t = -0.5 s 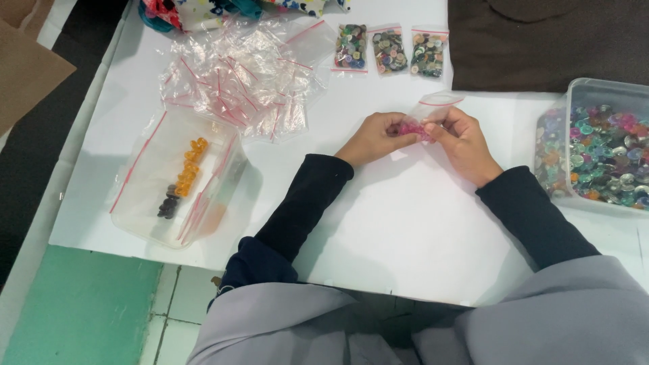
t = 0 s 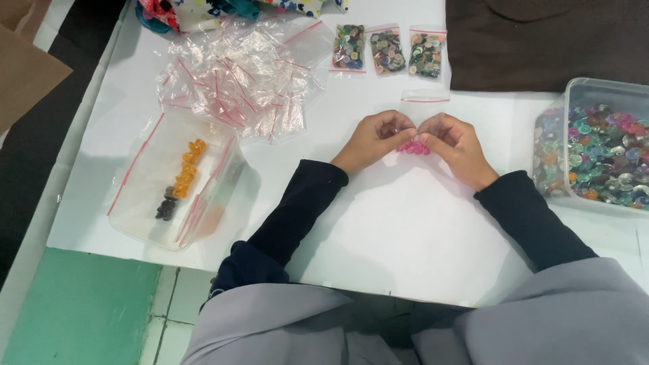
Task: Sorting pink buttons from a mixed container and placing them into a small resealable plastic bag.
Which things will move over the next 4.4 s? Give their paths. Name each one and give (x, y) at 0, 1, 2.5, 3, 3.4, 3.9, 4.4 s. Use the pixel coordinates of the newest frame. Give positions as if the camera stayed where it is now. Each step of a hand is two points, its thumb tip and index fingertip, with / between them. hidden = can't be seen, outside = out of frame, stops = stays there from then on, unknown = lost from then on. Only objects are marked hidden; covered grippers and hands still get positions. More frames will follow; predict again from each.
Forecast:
small clear zip bag of pink buttons: (419, 126) (402, 164) (399, 176) (401, 176) (389, 152) (407, 134) (403, 130)
left hand: (416, 134)/(416, 127) (389, 135)/(390, 138) (402, 146)/(402, 149) (403, 148)/(403, 147) (388, 129)/(389, 129) (395, 145)/(395, 141) (395, 147)/(392, 146)
right hand: (418, 136)/(416, 131) (420, 137)/(421, 144) (405, 150)/(406, 152) (408, 146)/(406, 150) (398, 157)/(398, 156) (412, 141)/(408, 140) (401, 157)/(400, 148)

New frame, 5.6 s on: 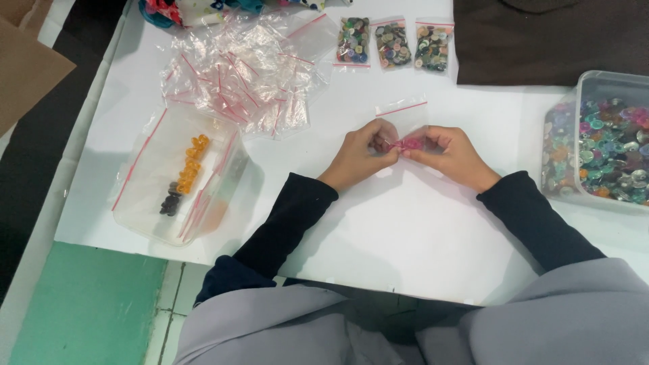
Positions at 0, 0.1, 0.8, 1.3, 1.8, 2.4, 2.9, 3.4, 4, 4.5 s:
small clear zip bag of pink buttons: (405, 129) (405, 129) (400, 125) (401, 129) (399, 127) (202, 113) (135, 147) (171, 149) stops
left hand: (402, 151)/(395, 140) (401, 152)/(393, 141) (399, 149)/(396, 131) (400, 144)/(399, 139) (396, 141)/(389, 140) (188, 124)/(180, 119) (142, 170)/(143, 172) (185, 151)/(177, 164) (164, 148)/(156, 149) (159, 138)/(142, 141)
right hand: (401, 155)/(400, 146) (401, 153)/(402, 145) (410, 145)/(407, 133) (412, 139)/(411, 144) (409, 135)/(407, 137) (255, 110)/(256, 99) (162, 137)/(167, 138) (189, 132)/(190, 131) (181, 115)/(186, 114) (182, 110)/(179, 94)

